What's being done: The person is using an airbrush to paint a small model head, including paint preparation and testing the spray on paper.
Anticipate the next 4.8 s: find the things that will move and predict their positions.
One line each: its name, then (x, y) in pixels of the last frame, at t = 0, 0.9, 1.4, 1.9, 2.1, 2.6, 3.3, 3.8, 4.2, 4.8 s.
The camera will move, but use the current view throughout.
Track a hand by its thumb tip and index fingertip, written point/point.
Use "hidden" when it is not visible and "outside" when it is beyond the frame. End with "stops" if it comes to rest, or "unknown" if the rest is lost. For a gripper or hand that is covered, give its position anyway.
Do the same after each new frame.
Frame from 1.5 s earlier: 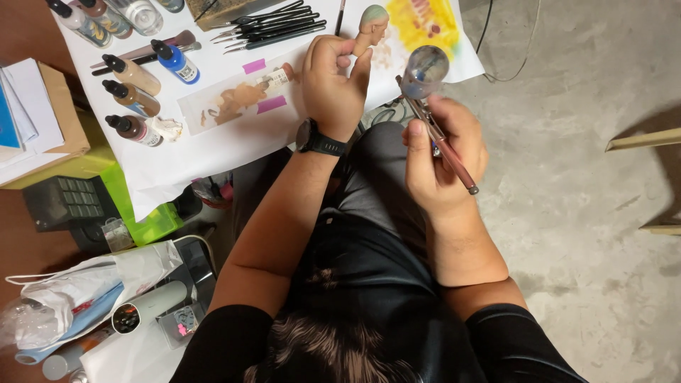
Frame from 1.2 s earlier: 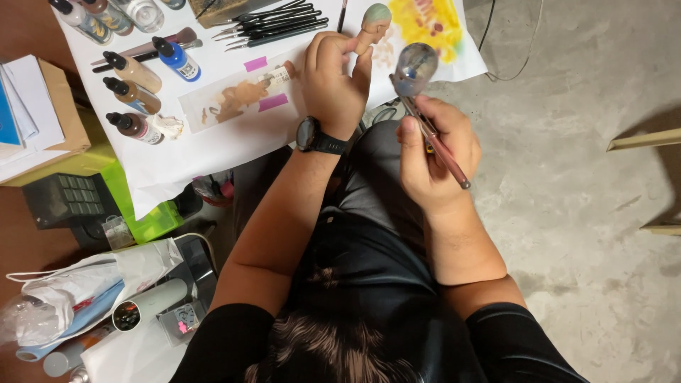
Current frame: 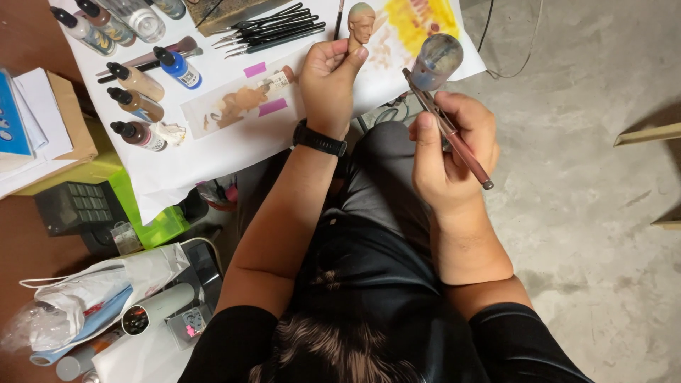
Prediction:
small model head with green scalp: (361, 22) (358, 22) (356, 18) (358, 19) (363, 18) (379, 31) (385, 37) (360, 16) outside outside
airbrush with red handle and clear cup: (439, 111) (434, 112) (430, 111) (415, 112) (412, 110) (417, 106) (415, 105) (432, 121) (446, 135) (450, 125)
left hand: (363, 51)/(351, 42) (363, 51)/(360, 46) (362, 48)/(361, 46) (365, 49)/(354, 46) (362, 49)/(348, 46) (344, 45)/(354, 54) (358, 39)/(356, 56) (347, 40)/(335, 47) (314, 8)/(290, 11) outside/(271, 5)
right hand: (427, 115)/(444, 103) (424, 116)/(440, 104) (421, 115)/(437, 97) (403, 117)/(418, 102) (402, 115)/(413, 99) (407, 111)/(420, 93) (404, 112)/(418, 97) (421, 123)/(441, 106) (433, 129)/(448, 115) (435, 123)/(446, 108)

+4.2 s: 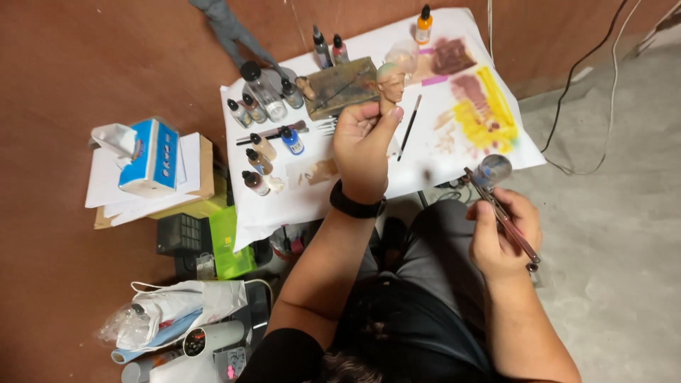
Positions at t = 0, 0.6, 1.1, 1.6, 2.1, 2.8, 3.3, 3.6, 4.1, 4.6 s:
small model head with green scalp: (390, 82) (379, 77) (395, 87) (398, 89) (396, 87) (405, 91) (405, 95) stops
airbrush with red handle and clear cup: (498, 209) (500, 200) (473, 170) (470, 169) (475, 176) (482, 166) (480, 160) (475, 160) (477, 168) (489, 164)
left hand: (398, 109)/(380, 110) (386, 103)/(368, 105) (399, 110)/(381, 113) (401, 113)/(384, 117) (399, 110)/(386, 112) (401, 113)/(396, 115) (406, 113)/(395, 112) (405, 113)/(393, 112) (402, 114)/(400, 117) (403, 116)/(404, 121)
right hand: (486, 202)/(499, 192) (487, 196)/(497, 185) (462, 167)/(475, 154) (459, 167)/(474, 150) (464, 174)/(480, 159) (471, 162)/(482, 149) (467, 158)/(481, 147) (462, 158)/(475, 149) (464, 167)/(476, 157) (476, 167)/(495, 153)

